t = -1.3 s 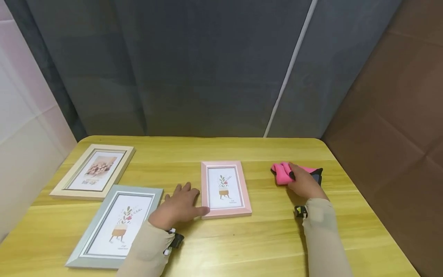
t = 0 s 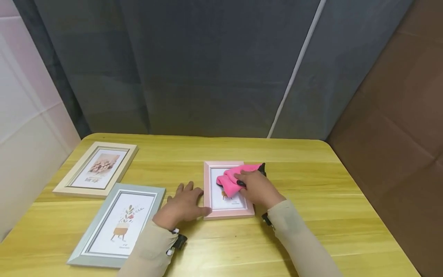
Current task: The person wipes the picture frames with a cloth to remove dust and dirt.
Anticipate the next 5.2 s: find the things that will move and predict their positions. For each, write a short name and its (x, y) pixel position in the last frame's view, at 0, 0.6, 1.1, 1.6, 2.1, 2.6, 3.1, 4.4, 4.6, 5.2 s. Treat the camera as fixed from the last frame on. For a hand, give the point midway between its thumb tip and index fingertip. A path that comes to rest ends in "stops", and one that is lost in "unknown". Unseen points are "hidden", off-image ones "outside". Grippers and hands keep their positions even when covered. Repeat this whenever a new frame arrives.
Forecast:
pink and black cloth: (239, 178) (242, 197) (237, 169) (239, 186) (241, 196) (236, 171) (242, 197) (242, 197) (242, 199) (237, 174)
right hand: (227, 182) (233, 202) (227, 170) (230, 188) (230, 197) (226, 171) (231, 199) (232, 199) (234, 200) (226, 175)

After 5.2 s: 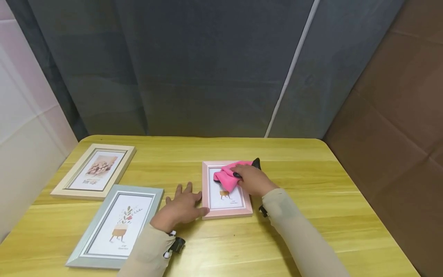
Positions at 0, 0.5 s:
pink and black cloth: (234, 174) (231, 161)
right hand: (224, 175) (223, 160)

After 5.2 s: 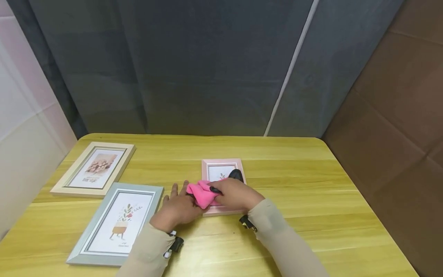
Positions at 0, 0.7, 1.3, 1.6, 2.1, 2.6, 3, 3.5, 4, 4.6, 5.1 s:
pink and black cloth: (209, 192) (215, 205) (237, 198) (217, 206) (236, 195) (216, 204) (234, 197) (214, 210) (236, 197) (284, 177) (283, 177)
left hand: (193, 199) (191, 193) (194, 193) (194, 193) (194, 194) (193, 194) (194, 193) (193, 193) (194, 194) (195, 191) (200, 186)
right hand: (200, 189) (205, 205) (227, 199) (209, 207) (227, 197) (207, 205) (225, 199) (205, 210) (229, 198) (270, 175) (269, 176)

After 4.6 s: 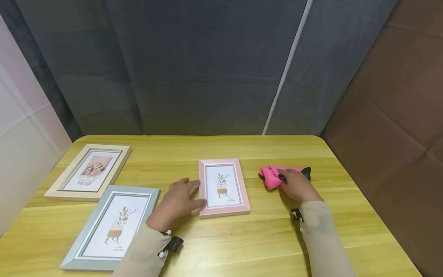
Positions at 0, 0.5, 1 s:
pink picture frame: (223, 187) (224, 180) (234, 156)
left hand: (193, 192) (197, 187) (210, 165)

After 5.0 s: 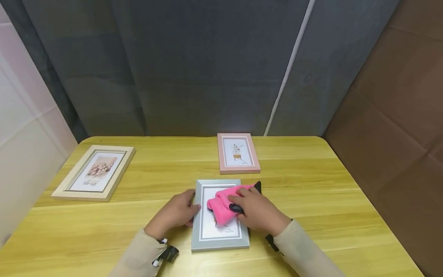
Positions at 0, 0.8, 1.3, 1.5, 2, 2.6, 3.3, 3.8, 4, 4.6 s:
pink and black cloth: (230, 203) (230, 189) (230, 201) (231, 221) (228, 191) (231, 218) (229, 190) (232, 223) (231, 220) (230, 189)
right hand: (222, 206) (221, 189) (222, 203) (223, 223) (221, 193) (224, 221) (221, 191) (224, 224) (224, 220) (223, 189)

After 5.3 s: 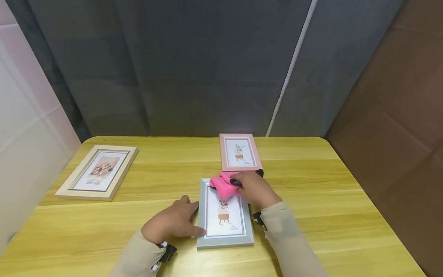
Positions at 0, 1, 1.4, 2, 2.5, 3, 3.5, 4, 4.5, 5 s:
pink and black cloth: (231, 184) (235, 185) (214, 188) (226, 185) (235, 183) (216, 189) (236, 183) (217, 188) (219, 190) (234, 180)
right hand: (224, 183) (226, 184) (205, 187) (218, 185) (226, 183) (208, 188) (226, 184) (205, 188) (209, 197) (221, 187)

